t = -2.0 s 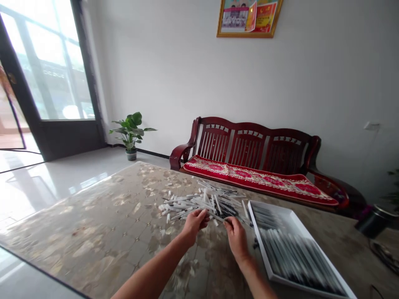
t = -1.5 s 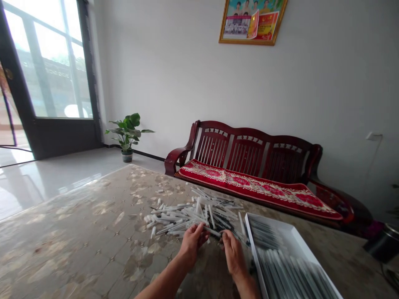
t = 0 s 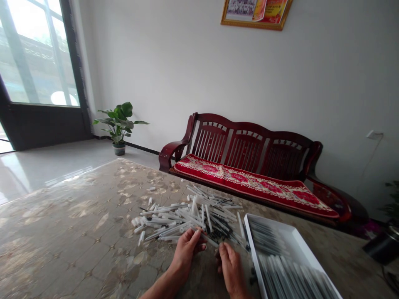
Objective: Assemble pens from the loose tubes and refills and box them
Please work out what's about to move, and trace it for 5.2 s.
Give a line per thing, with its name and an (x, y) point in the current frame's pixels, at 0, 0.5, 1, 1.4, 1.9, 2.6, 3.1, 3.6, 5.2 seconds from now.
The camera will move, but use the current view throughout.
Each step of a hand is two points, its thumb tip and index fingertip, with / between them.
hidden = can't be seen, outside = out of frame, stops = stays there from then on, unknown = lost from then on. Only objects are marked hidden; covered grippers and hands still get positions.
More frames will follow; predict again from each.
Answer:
translucent pen with black tip: (211, 241) (212, 242) (218, 234) (216, 237) (215, 236) (208, 238) (206, 240) (205, 244) outside
left hand: (202, 230)/(202, 233) (203, 233)/(204, 234) (182, 224)/(185, 222) (133, 230)/(140, 225) (149, 221)/(152, 217) (187, 233)/(191, 228) (188, 237)/(192, 235) (188, 238)/(191, 237) (168, 214)/(170, 212)
right hand: (221, 243)/(216, 257) (222, 243)/(218, 260) (223, 243)/(218, 246) (220, 244)/(217, 244) (220, 243)/(218, 243) (221, 244)/(216, 240) (220, 247)/(215, 242) (215, 248)/(214, 256) outside

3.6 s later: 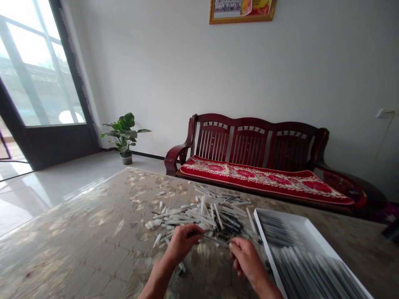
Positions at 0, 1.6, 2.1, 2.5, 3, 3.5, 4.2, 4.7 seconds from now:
translucent pen with black tip: (218, 241) (332, 289) hidden hidden hidden hidden hidden hidden
translucent pen with black tip: (181, 266) (181, 266) (181, 266) (178, 255) (204, 239) (217, 234) (227, 235) (214, 233)
left hand: (201, 237)/(204, 235) (179, 215)/(181, 214) (161, 211)/(166, 212) unknown
right hand: (227, 244)/(228, 252) outside (222, 266)/(217, 262) (192, 265)/(189, 258) (213, 247)/(213, 252) (224, 231)/(221, 237) (237, 230)/(235, 239) (227, 234)/(224, 241)

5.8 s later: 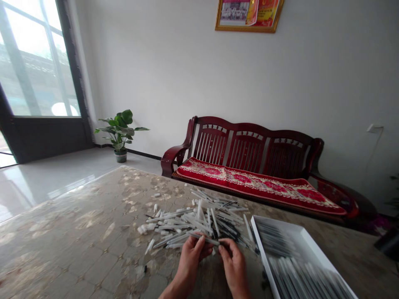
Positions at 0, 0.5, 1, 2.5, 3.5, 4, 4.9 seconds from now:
translucent pen with black tip: (211, 240) (212, 241) (212, 242) (225, 236) (233, 239) (218, 242) (214, 241)
left hand: (207, 237)/(204, 238) (207, 236)/(204, 237) (207, 237)/(205, 238) (189, 226)/(188, 227) (197, 228)/(196, 232) (200, 228)/(197, 233) (203, 232)/(201, 236)
right hand: (220, 244)/(218, 244) (221, 242)/(218, 244) (221, 243)/(217, 248) (233, 238)/(230, 238) (239, 240)/(237, 241) (228, 244)/(224, 242) (229, 245)/(225, 243)

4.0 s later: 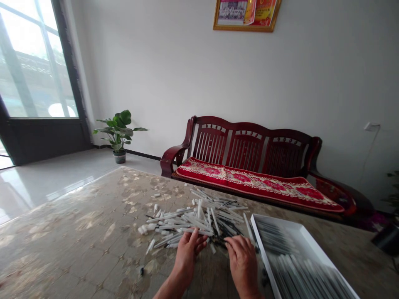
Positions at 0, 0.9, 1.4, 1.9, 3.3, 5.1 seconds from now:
translucent pen with black tip: (218, 240) (214, 239) (213, 241) (234, 235) (216, 236) (216, 242)
left hand: (200, 227)/(197, 232) (203, 231)/(201, 235) (207, 234)/(204, 235) (198, 230)/(198, 229) (210, 233)/(206, 234) (213, 239)/(207, 238)
right hand: (228, 242)/(224, 241) (229, 243)/(225, 241) (227, 245)/(222, 243) (239, 239)/(238, 233) (224, 238)/(223, 236) (225, 240)/(223, 247)

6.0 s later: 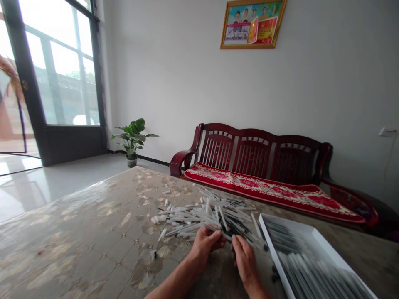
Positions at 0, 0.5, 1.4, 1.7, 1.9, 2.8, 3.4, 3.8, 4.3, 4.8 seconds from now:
translucent pen with black tip: (226, 237) (225, 237) (227, 227) (227, 227) (226, 227) (223, 231) (222, 235) (222, 234) (233, 229) (222, 231)
left hand: (223, 231)/(218, 232) (222, 230)/(217, 231) (161, 231)/(164, 226) (160, 232)/(165, 230) (165, 223)/(168, 222) (205, 227)/(207, 223) (205, 231)/(208, 231) (208, 228)/(208, 228) (209, 223)/(211, 219) (206, 215)/(203, 218)
right hand: (232, 234)/(233, 250) (231, 235)/(233, 250) (232, 235)/(228, 233) (231, 235)/(227, 233) (229, 235)/(226, 231) (234, 236)/(229, 233) (235, 238)/(229, 234) (234, 236)/(229, 235) (240, 234)/(236, 230) (232, 237)/(228, 234)

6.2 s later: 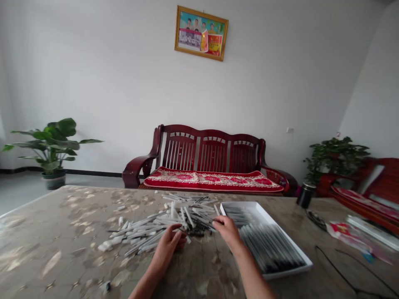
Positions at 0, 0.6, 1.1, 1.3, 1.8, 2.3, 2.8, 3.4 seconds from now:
pile of loose pen tubes and refills: (165, 224) (165, 224) (165, 224) (165, 224) (176, 223) (178, 217) (176, 220) (169, 221)
left hand: (184, 229)/(182, 227) (178, 227)/(181, 228) (125, 227)/(121, 219) (124, 235)/(120, 227) (167, 251)/(161, 231) (201, 242)/(199, 221) (179, 231)/(180, 216) (159, 224)/(163, 232)

